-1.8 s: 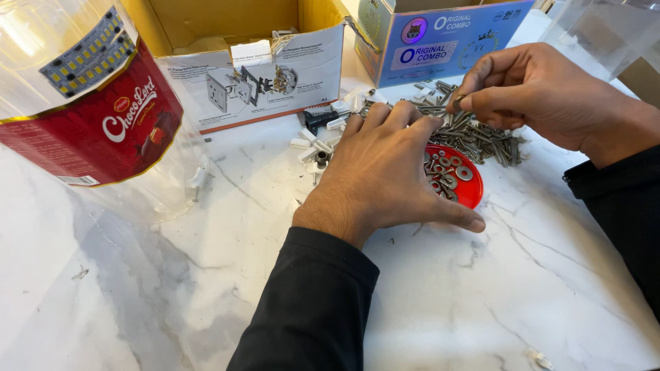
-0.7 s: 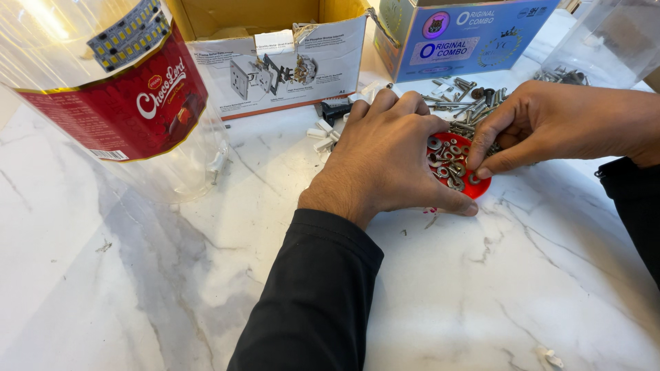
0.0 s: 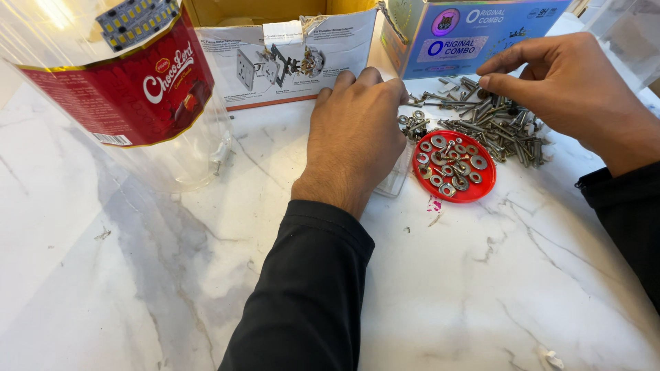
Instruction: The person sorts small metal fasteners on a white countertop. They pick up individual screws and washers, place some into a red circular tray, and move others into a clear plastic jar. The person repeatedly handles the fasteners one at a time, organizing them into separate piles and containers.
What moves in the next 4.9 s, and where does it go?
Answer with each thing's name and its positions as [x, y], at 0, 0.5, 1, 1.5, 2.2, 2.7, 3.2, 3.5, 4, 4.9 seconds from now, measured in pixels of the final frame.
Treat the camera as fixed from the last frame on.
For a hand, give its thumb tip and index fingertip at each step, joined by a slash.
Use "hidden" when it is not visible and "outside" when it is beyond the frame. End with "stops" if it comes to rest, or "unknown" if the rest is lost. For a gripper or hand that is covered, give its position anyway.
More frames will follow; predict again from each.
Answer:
flat steel washer: hidden hidden hidden hidden hidden hidden hidden hidden [473, 63] [507, 67]
left hand: [387, 127]/[400, 103] [375, 117]/[383, 101] [380, 123]/[388, 111] [388, 122]/[391, 104] [384, 100]/[386, 96] [394, 102]/[392, 93] [396, 105]/[392, 94] [426, 78]/[422, 74] [469, 59]/[466, 58] [475, 223]/[479, 108]
right hand: [486, 84]/[483, 75] [473, 90]/[472, 78] [495, 78]/[485, 62] [508, 64]/[501, 59] [487, 74]/[482, 66] [485, 78]/[481, 70] [481, 79]/[477, 71] [481, 75]/[479, 66] [482, 75]/[470, 77] [513, 64]/[506, 79]

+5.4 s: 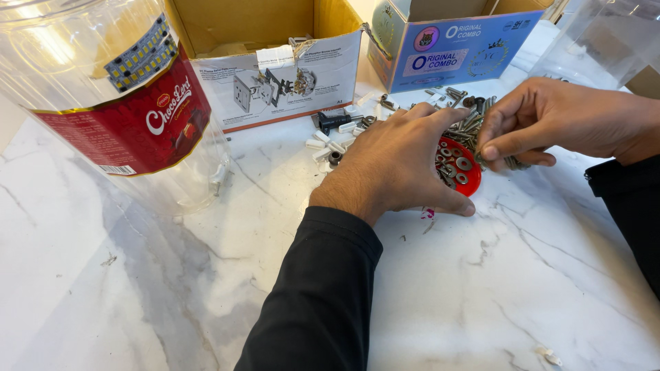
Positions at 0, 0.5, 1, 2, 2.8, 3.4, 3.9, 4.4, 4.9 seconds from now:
flat steel washer: [481, 157] [471, 184] [465, 189] [454, 200] stops
left hand: [464, 222]/[460, 113] [460, 222]/[455, 117] [468, 217]/[437, 131] [443, 131]/[414, 124] [406, 80]/[403, 94] [366, 51]/[381, 54] [387, 138]/[382, 119] [383, 135]/[378, 120] [377, 131]/[376, 122]
right hand: [489, 156]/[492, 159] [471, 182]/[480, 187] [462, 194]/[476, 193] [486, 147]/[481, 140] [531, 55]/[512, 51] [428, 89]/[418, 89] [406, 131]/[404, 125] [408, 135]/[411, 124] [411, 135]/[405, 126]

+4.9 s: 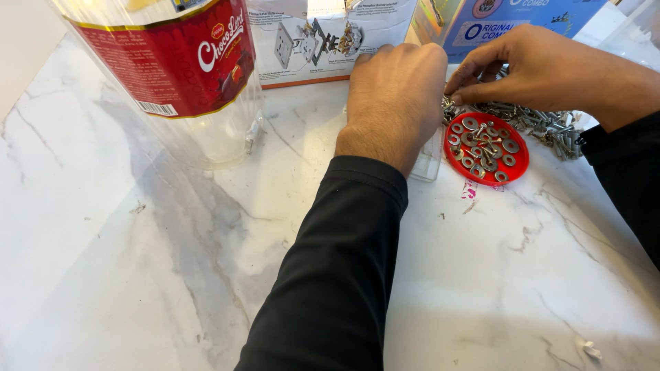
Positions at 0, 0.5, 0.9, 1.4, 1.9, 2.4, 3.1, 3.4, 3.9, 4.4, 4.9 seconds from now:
small steel washer: hidden hidden [489, 79] [518, 164] [510, 169] [502, 168] stops
left hand: [425, 94]/[425, 84] [483, 79]/[477, 75] [489, 88]/[476, 85] [481, 58]/[482, 48] [478, 47]/[476, 39] [478, 42]/[474, 34] [476, 47]/[476, 39] [495, 90]/[512, 84] [528, 141]/[538, 142] [533, 140]/[552, 136] [525, 137]/[551, 126]
right hand: [460, 102]/[453, 92] [467, 99]/[465, 83] [495, 86]/[489, 80] [540, 160]/[526, 156] [529, 168]/[523, 159] [505, 168]/[517, 159] [516, 151]/[520, 144] [520, 146]/[524, 135] [535, 73]/[535, 72] [534, 69]/[533, 70] [541, 107]/[538, 102]

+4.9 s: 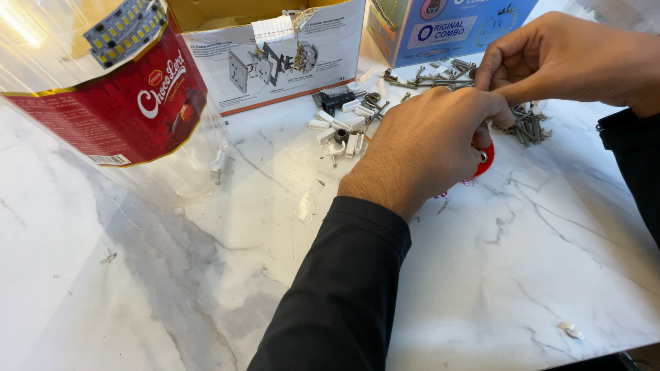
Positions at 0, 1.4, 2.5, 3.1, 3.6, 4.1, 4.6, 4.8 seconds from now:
left hand: [478, 136]/[501, 123] [483, 143]/[493, 119] [411, 83]/[417, 65] [444, 132]/[447, 105] [432, 132]/[437, 108] [433, 135]/[447, 107] [439, 124]/[437, 110] [442, 129]/[436, 117]
right hand: [495, 101]/[492, 97] [487, 167]/[500, 144] [453, 107]/[452, 99] [459, 120]/[446, 101] [455, 115]/[456, 105] [452, 117]/[446, 102] [458, 112]/[451, 102] [456, 129]/[456, 119]

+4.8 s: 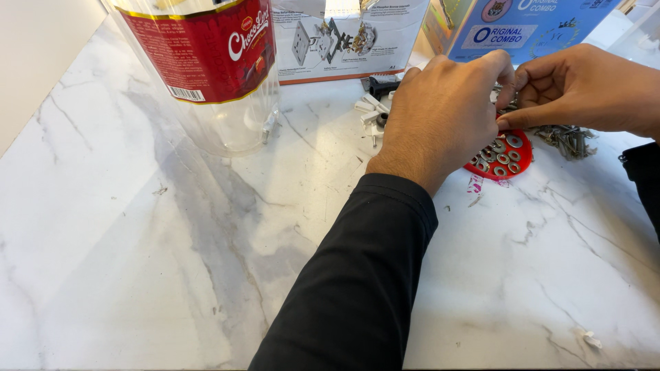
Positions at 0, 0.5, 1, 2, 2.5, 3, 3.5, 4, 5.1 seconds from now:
left hand: [497, 116]/[494, 101] [477, 102]/[494, 80] [460, 42]/[477, 29] [442, 106]/[453, 91] [446, 106]/[448, 92] outside outside/[440, 4] [443, 55]/[441, 44] [440, 79]/[434, 60]
right hand: [505, 124]/[506, 115] [502, 122]/[503, 112] [509, 79]/[507, 73] [494, 113]/[477, 107] [479, 111]/[473, 102] [480, 111]/[471, 102] [474, 103]/[467, 91] [479, 85]/[474, 66] [457, 89]/[449, 71]

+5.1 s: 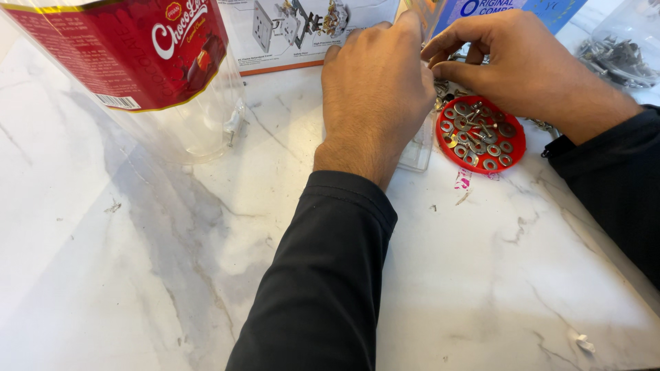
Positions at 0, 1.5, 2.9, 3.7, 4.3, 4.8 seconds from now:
short silver screw: hidden [430, 28] outside outside outside hidden
left hand: [418, 64]/[411, 42] [400, 73]/[392, 62] [509, 13]/outside outside outside outside
right hand: [438, 73]/[428, 53] [449, 26]/[446, 2] outside outside outside outside

